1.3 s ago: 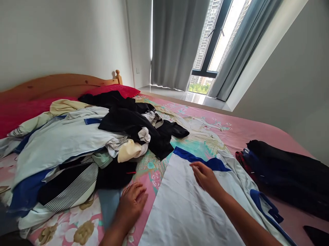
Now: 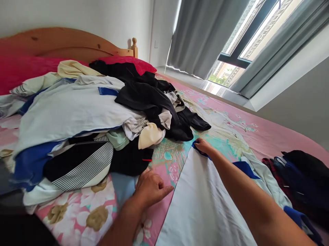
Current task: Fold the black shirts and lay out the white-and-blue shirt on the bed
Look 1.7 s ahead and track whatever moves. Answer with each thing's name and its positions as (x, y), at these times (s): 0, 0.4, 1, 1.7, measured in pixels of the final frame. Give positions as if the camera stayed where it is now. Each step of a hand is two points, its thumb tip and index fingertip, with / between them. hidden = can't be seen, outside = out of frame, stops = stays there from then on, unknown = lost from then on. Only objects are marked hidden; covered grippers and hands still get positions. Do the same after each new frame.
white-and-blue shirt: (218, 205) (223, 213) (215, 210) (241, 241)
right hand: (194, 145)/(195, 144) (196, 143)/(198, 143) (195, 138)/(197, 134) outside

